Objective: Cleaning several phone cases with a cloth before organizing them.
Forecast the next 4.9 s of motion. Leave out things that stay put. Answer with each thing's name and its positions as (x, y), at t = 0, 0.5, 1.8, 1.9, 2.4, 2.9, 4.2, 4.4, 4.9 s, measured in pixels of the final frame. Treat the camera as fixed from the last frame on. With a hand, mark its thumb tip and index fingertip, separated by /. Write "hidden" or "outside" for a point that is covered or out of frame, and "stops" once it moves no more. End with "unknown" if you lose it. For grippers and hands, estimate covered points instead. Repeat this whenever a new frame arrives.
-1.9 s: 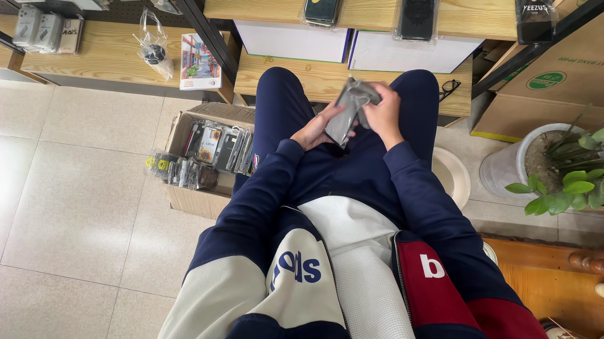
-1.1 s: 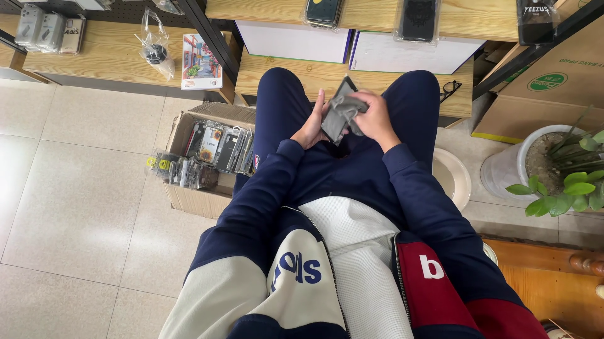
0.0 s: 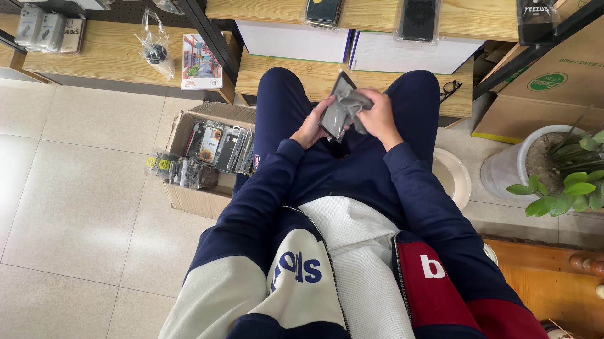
gray cleaning cloth: (354, 105) (356, 104) (342, 122) (342, 120) (354, 106) (370, 93) (372, 92) (367, 94) (362, 95)
black YSL phone case with red heart: (337, 107) (339, 111) (317, 92) (316, 90) (319, 86) (337, 98) (349, 114) stops
left hand: (336, 95)/(336, 94) (333, 92)/(347, 104) (301, 85)/(324, 89) (300, 85)/(323, 87) (302, 85)/(313, 87) (323, 90)/(331, 99) (343, 99)/(354, 123) stops
right hand: (353, 106)/(350, 94) (355, 107)/(351, 95) (337, 124)/(334, 115) (338, 121)/(335, 113) (347, 112)/(347, 100) (361, 93)/(365, 85) (370, 96)/(371, 84) (364, 97)/(364, 86) (361, 99)/(360, 89)

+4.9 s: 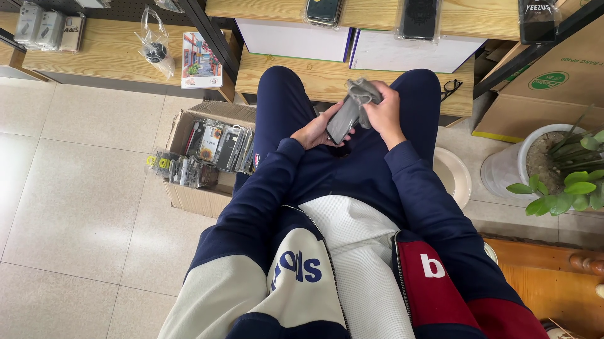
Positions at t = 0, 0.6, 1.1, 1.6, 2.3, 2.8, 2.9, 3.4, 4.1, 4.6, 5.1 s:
gray cleaning cloth: (362, 94) (357, 98) (357, 98) (368, 92) (354, 105) (383, 86) (381, 88) (352, 118) (407, 76) (438, 54) (460, 43)
black YSL phone case with red heart: (345, 115) (343, 117) (343, 117) (345, 110) (335, 96) (348, 109) (341, 99) (325, 85) (409, 25) (420, 16) (425, 19)
left hand: (343, 98)/(353, 123) (338, 94)/(352, 120) (336, 96)/(345, 104) (347, 103)/(347, 97) (341, 103)/(337, 101) (346, 115)/(344, 113) (335, 106)/(339, 104) (320, 87)/(325, 89) (313, 89)/(331, 89) (316, 90)/(334, 92) (325, 94)/(339, 97)
right hand: (362, 98)/(361, 88) (353, 102)/(352, 92) (354, 102)/(353, 92) (364, 93)/(367, 86) (351, 107)/(351, 96) (379, 83)/(401, 66) (382, 89)/(403, 61) (337, 110)/(339, 109) (410, 49)/(407, 50) (433, 25)/(437, 28) (455, 32)/(470, 27)

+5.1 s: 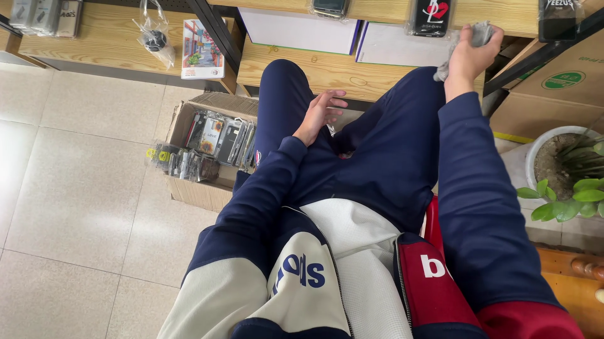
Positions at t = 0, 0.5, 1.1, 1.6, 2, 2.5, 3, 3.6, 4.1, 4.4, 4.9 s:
gray cleaning cloth: (472, 40) (419, 72) (421, 74) (421, 74) (420, 74) (417, 76) (390, 92) (375, 104) (361, 102) (380, 90) (367, 99)
dark green phone case with yellow Nike swoosh: (329, 5) (329, 5) (336, 8) (334, 9) (333, 9) (349, 9) (393, 32) (345, 81) (344, 80) (359, 93) (352, 87)
left hand: (330, 91)/(345, 94) (324, 41)/(323, 32) (330, 15)/(318, 3) (325, 8)/(308, 6) (334, 5)/outside outside (352, 59)/(352, 33) (342, 95)/(341, 91) (341, 95)/(341, 91) (352, 106)/(355, 99) (340, 99)/(341, 96)
right hand: (468, 28)/(483, 23) (415, 65)/(426, 57) (417, 66)/(428, 59) (414, 68)/(426, 60) (414, 68)/(425, 60) (411, 68)/(424, 60) (408, 64)/(384, 68) (365, 88)/(370, 82) (350, 104)/(359, 88) (376, 95)/(378, 78) (366, 102)/(362, 87)

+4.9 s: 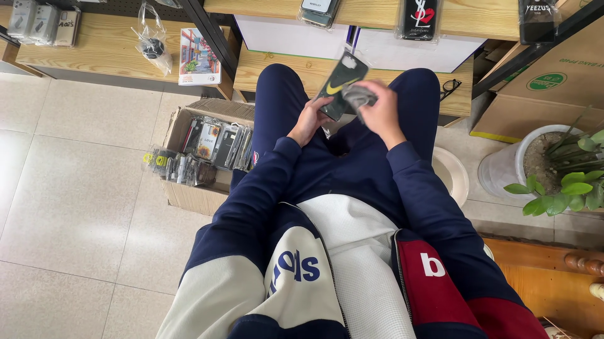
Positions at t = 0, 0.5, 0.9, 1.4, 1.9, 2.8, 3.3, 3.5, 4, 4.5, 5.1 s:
gray cleaning cloth: (358, 98) (348, 107) (380, 85) (380, 86) (369, 90) (363, 97) (370, 93) (354, 103) (380, 85) (364, 96) (359, 99)
dark green phone case with yellow Nike swoosh: (342, 86) (332, 81) (350, 92) (354, 99) (350, 100) (347, 97) (345, 88) (338, 83) (354, 102) (338, 79) (340, 81)
left hand: (331, 98)/(333, 96) (324, 93)/(324, 89) (339, 105)/(341, 99) (342, 116)/(348, 106) (346, 119)/(351, 105) (346, 123)/(352, 109) (345, 116)/(347, 105) (341, 110)/(341, 98) (346, 125)/(353, 110) (334, 108)/(337, 96) (336, 110)/(336, 99)
right hand: (356, 101)/(352, 86) (344, 111)/(339, 97) (374, 88)/(377, 73) (374, 88)/(377, 73) (368, 96)/(364, 79) (356, 101)/(355, 86) (364, 96)/(366, 83) (350, 108)/(347, 92) (372, 87)/(377, 73) (357, 99)/(360, 85) (355, 101)/(353, 85)

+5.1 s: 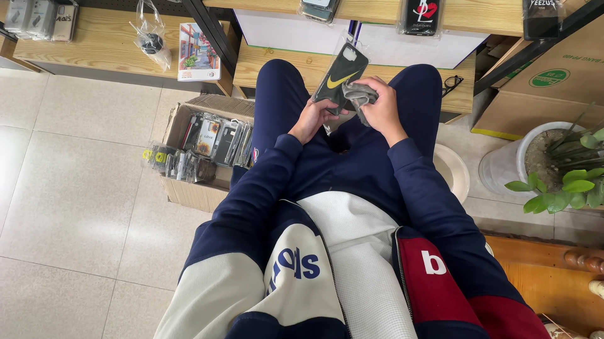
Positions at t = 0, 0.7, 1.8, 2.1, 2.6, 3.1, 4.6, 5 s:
gray cleaning cloth: (360, 96) (373, 88) (384, 82) (374, 85) (370, 87) (364, 90) (376, 87) (380, 83)
dark green phone case with yellow Nike swoosh: (341, 78) (346, 87) (356, 98) (352, 98) (344, 88) (340, 81) (358, 83) (334, 83)
left hand: (336, 107)/(336, 96) (339, 112)/(340, 100) (339, 122)/(350, 107) (340, 121)/(352, 107) (336, 114)/(337, 108) (334, 107)/(334, 104) (347, 108)/(350, 87) (342, 99)/(323, 78)
right hand: (356, 99)/(354, 82) (364, 91)/(370, 76) (379, 84)/(383, 70) (369, 87)/(370, 73) (366, 91)/(367, 75) (359, 96)/(359, 80) (368, 86)/(370, 75) (373, 83)/(377, 71)

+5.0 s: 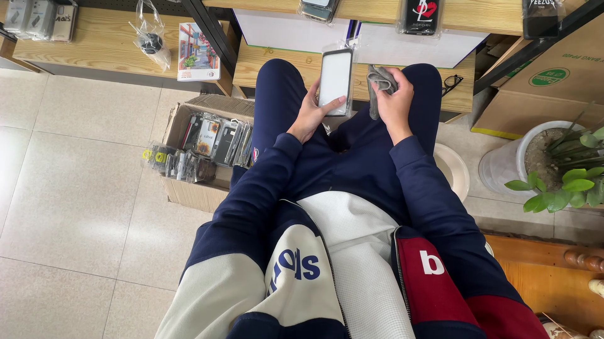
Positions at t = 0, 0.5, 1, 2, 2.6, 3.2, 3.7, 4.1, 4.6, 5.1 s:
gray cleaning cloth: (380, 83) (359, 98) (363, 97) (365, 91) (350, 100) (357, 100) (350, 108) (375, 86) (377, 86) (381, 84)
dark green phone case with yellow Nike swoosh: (335, 82) (336, 81) (342, 86) (348, 107) (344, 105) (346, 95) (339, 87) (347, 94) (350, 97) (351, 99)
left hand: (343, 99)/(323, 78) (338, 92)/(335, 85) (340, 96)/(333, 83) (333, 85)/(346, 96) (323, 82)/(342, 93) (320, 81)/(340, 89) (314, 78)/(331, 84) (321, 81)/(341, 87) (323, 81)/(342, 90) (323, 82)/(345, 90)
right hand: (374, 82)/(378, 70) (355, 103)/(350, 88) (358, 101)/(354, 85) (364, 92)/(356, 80) (351, 102)/(341, 90) (357, 101)/(347, 88) (347, 112)/(339, 99) (375, 92)/(370, 74) (379, 89)/(373, 72) (378, 88)/(377, 70)

